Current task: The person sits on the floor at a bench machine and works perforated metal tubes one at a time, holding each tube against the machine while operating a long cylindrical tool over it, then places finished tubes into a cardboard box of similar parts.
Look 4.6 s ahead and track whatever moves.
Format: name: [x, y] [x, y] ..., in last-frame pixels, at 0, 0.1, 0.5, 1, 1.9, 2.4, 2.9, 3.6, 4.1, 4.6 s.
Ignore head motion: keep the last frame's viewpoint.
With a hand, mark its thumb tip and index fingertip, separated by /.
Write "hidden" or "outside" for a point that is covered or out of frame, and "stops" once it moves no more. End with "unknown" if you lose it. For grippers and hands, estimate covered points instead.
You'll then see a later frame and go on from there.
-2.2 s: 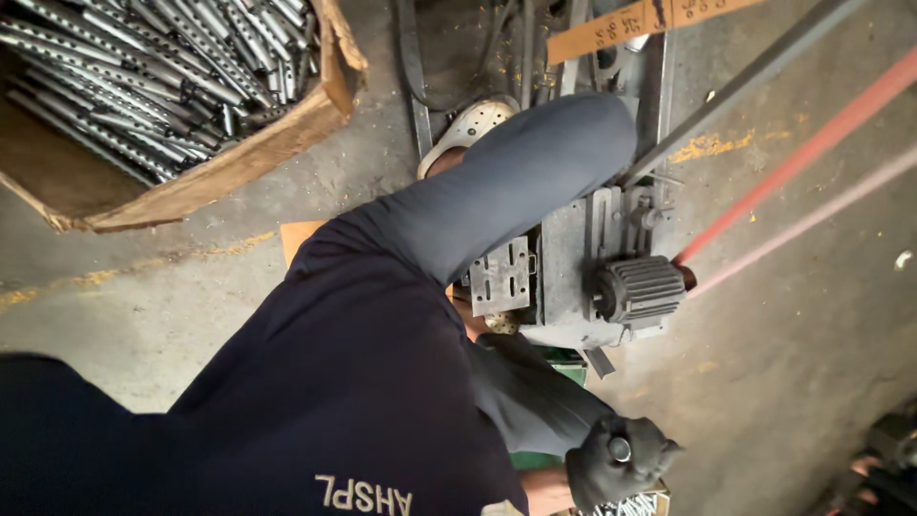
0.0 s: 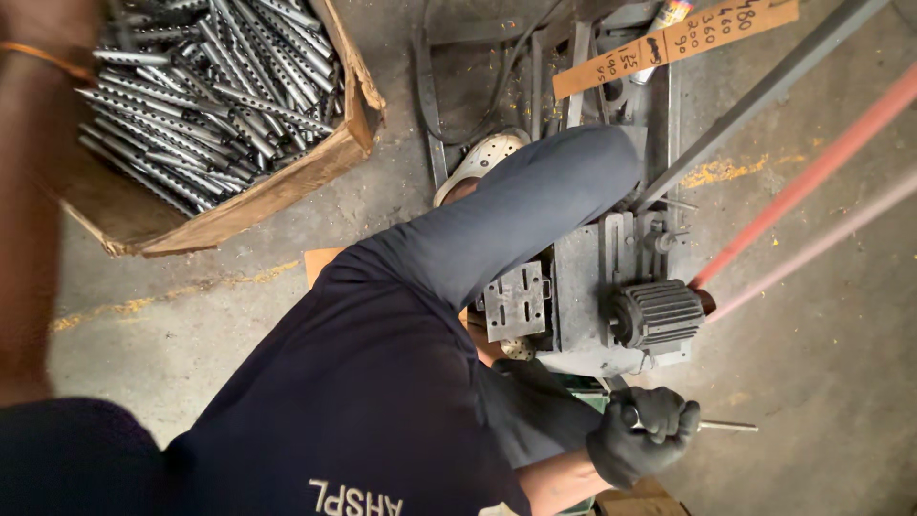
steel rod tool with handle: [698, 423] [697, 420] [708, 421] [712, 435] [592, 367] [563, 375] [584, 369] [668, 288] [677, 284] [681, 279]
bunch of perforated metal tubes: hidden hidden hidden hidden [626, 157] [672, 231] [698, 261] [638, 244] [630, 259] [635, 256]
perforated metal tube: hidden hidden hidden hidden hidden [681, 243] [689, 292] [726, 273] [732, 275] [737, 271]
left hand: [531, 265]/[498, 278] outside/[128, 2] unknown
right hand: [701, 410]/[672, 434] [700, 408]/[671, 433] [707, 406]/[680, 426] [710, 413]/[683, 433] [589, 382]/[555, 355] [561, 386]/[538, 373] [586, 378]/[559, 366] [651, 276]/[641, 277] [656, 268]/[638, 275] [650, 264]/[638, 270]

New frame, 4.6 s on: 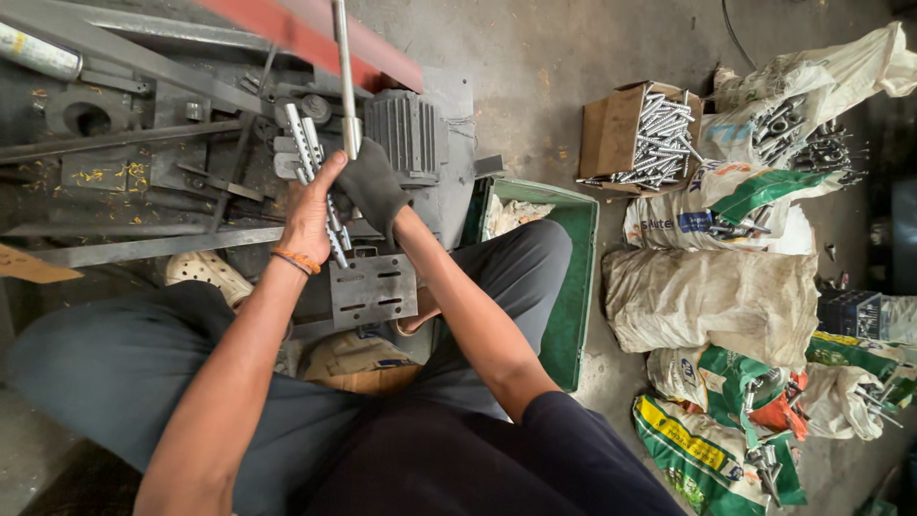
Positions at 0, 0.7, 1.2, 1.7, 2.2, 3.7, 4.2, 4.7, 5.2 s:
steel rod tool with handle: [351, 126] [336, 114] [334, 94] [332, 76] [330, 51] [312, 36] [326, 119] [374, 156] [420, 215]
bunch of perforated metal tubes: [317, 179] [298, 171] [293, 153] [291, 133] [289, 126] [260, 132] [286, 194] [270, 115] [332, 149]
perforated metal tube: [344, 54] [332, 49] [331, 42] [330, 40] [327, 28] [310, 10] [312, 54] [351, 102] [349, 154]
left hand: [339, 159]/[337, 166] [324, 144]/[322, 154] [321, 123]/[317, 144] [319, 108]/[315, 137] [322, 105]/[313, 117] [305, 124]/[281, 100] [321, 185]/[312, 169] [294, 124]/[281, 102] [299, 162]/[322, 124]
right hand: [327, 162]/[335, 177] [310, 151]/[318, 166] [305, 124]/[310, 143] [300, 111]/[303, 126] [300, 72]/[299, 93] [287, 71]/[289, 93] [308, 158]/[313, 167] [356, 198]/[364, 204] [414, 246]/[415, 234]

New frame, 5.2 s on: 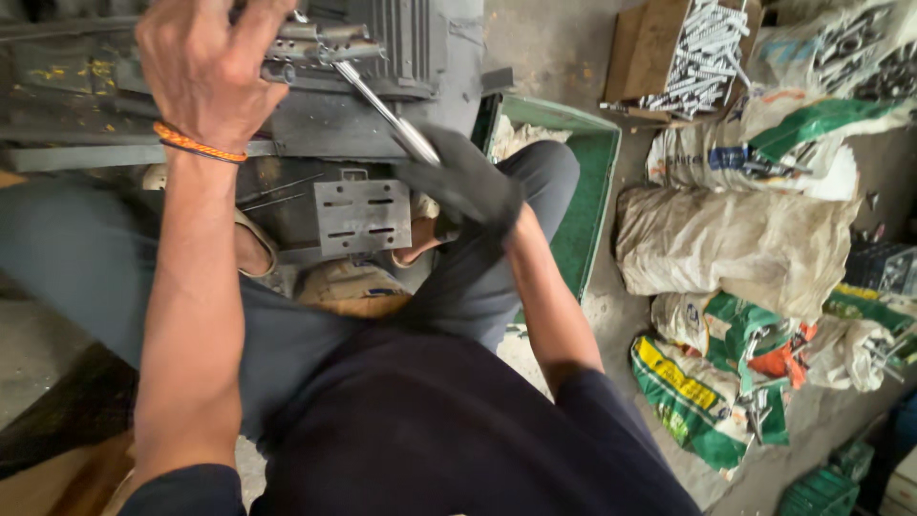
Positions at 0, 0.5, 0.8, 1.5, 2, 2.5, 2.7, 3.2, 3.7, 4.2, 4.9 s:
steel rod tool with handle: [407, 133] [430, 209] [415, 204] [368, 86] [334, 28] [315, 11] outside outside outside outside [579, 213]
bunch of perforated metal tubes: [294, 43] [213, 54] [228, 61] [265, 41] [223, 31] [204, 27] [201, 27] [203, 27] [210, 30] [213, 31] [200, 69]
perforated metal tube: [315, 50] [237, 13] [248, 18] outside outside outside outside outside outside outside hidden
left hand: [256, 59]/[275, 5] outside/[188, 10] outside/[201, 13] [317, 29]/[308, 38] outside/[251, 22] outside/[232, 20] outside/[229, 18] outside/[230, 13] outside/[234, 20] outside/[227, 16] [151, 0]/[178, 17]
right hand: [399, 170]/[402, 156] [427, 226]/[425, 234] [414, 227]/[413, 234] [342, 113]/[355, 129] [311, 60]/[321, 80] [291, 45]/[297, 67] [283, 31]/[291, 59] outside outside [275, 1]/[277, 18] [572, 207]/[568, 245]

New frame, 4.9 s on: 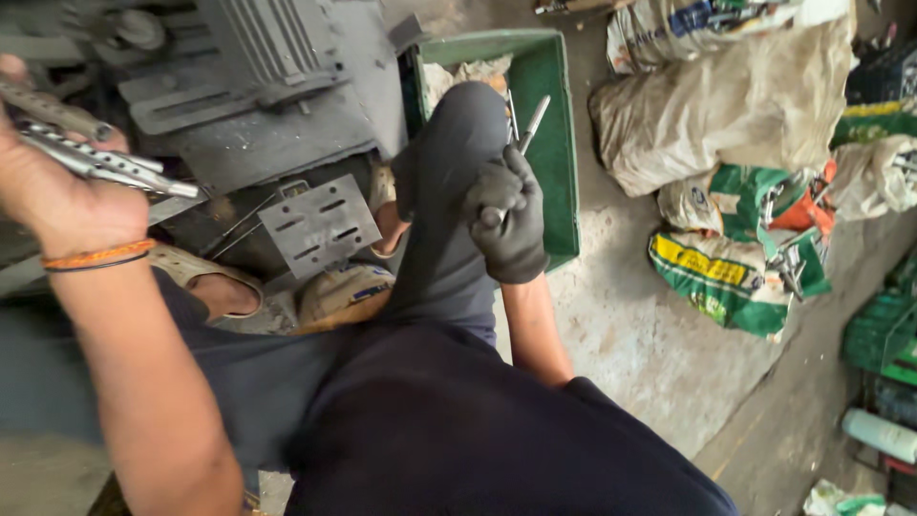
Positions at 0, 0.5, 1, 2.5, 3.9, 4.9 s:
steel rod tool with handle: [519, 153] [367, 224] [331, 211] [181, 38] [175, 46] outside
bunch of perforated metal tubes: [79, 146] [63, 134] [37, 134] [45, 94] [35, 113] [27, 118]
perforated metal tube: [54, 110] [62, 82] [65, 79] outside outside outside
left hand: outside/[27, 102] outside/[25, 95] [4, 51]/[22, 77] [8, 13]/[49, 81] outside/[40, 71] outside/[41, 83]
right hand: [509, 150]/[518, 190] [352, 240]/[352, 243] [320, 237]/[326, 233] [160, 72]/[192, 103] [160, 86]/[185, 105] [102, 20]/[134, 42]

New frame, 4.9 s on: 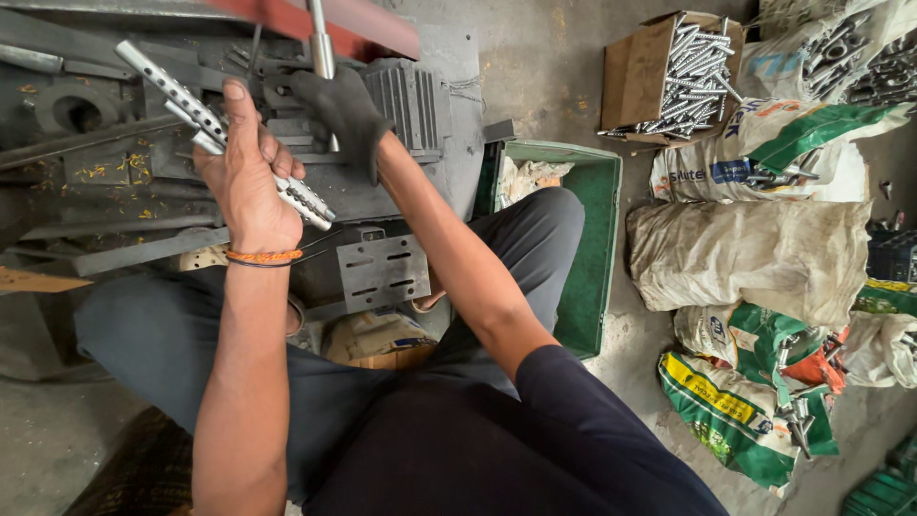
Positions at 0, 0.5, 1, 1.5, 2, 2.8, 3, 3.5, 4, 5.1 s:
steel rod tool with handle: [322, 46] [323, 30] [319, 24] [312, 16] [304, 23] [335, 116] [346, 143] [460, 241] [411, 264] [354, 120]
bunch of perforated metal tubes: [229, 140] [230, 143] [228, 144] [229, 143] [229, 142] [206, 95] [272, 111] [205, 90] [229, 156] [248, 131]
perforated metal tube: [317, 14] [321, 12] [314, 9] [308, 6] [301, 3] [313, 50] [272, 46] [214, 79] [225, 108] [344, 48]
left hand: [231, 86]/[245, 117] [232, 90]/[247, 120] [232, 91]/[247, 130] [235, 92]/[239, 124] [236, 92]/[232, 122] [263, 85]/[247, 97] [274, 122]/[259, 74] [225, 82]/[181, 63] [164, 74]/[197, 111] [266, 78]/[285, 100]
right hand: [292, 77]/[307, 97] [287, 56]/[306, 77] [286, 48]/[298, 70] [279, 45]/[296, 68] [278, 64]/[285, 81] [317, 160]/[328, 177] [334, 181]/[356, 192] [451, 254]/[447, 270] [419, 277]/[420, 292] [331, 145]/[346, 164]

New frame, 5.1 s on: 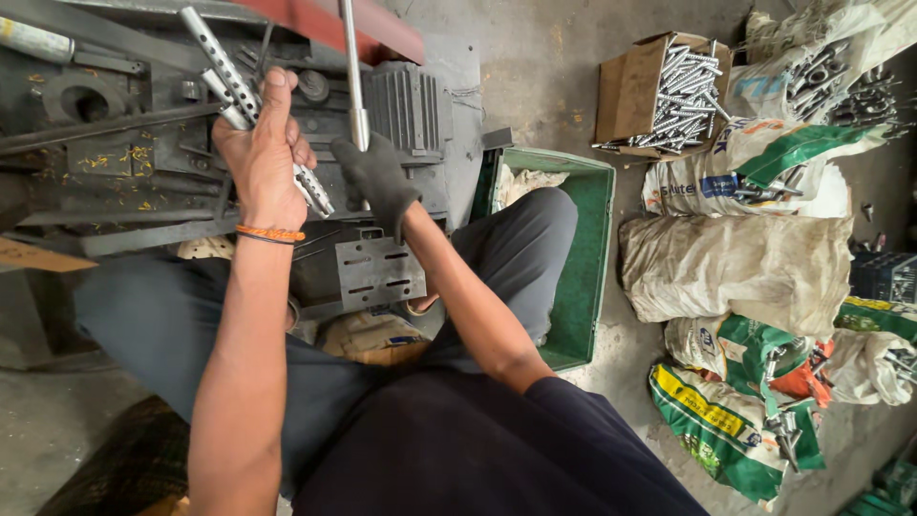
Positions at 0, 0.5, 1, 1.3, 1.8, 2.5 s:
steel rod tool with handle: [358, 119] [356, 122] [349, 106] [346, 91] [346, 63] [346, 31]
perforated metal tube: [351, 50] [348, 45] [343, 37] [340, 32] [341, 24] [344, 5]
left hand: [278, 71]/[294, 95] [265, 69]/[279, 95] [263, 70]/[279, 93] [262, 72]/[278, 95] [259, 78]/[264, 101] [257, 78]/[271, 102]
right hand: [334, 142]/[348, 161] [331, 146]/[340, 162] [323, 131]/[333, 149] [321, 119]/[331, 137] [313, 83]/[333, 110] [319, 50]/[334, 75]

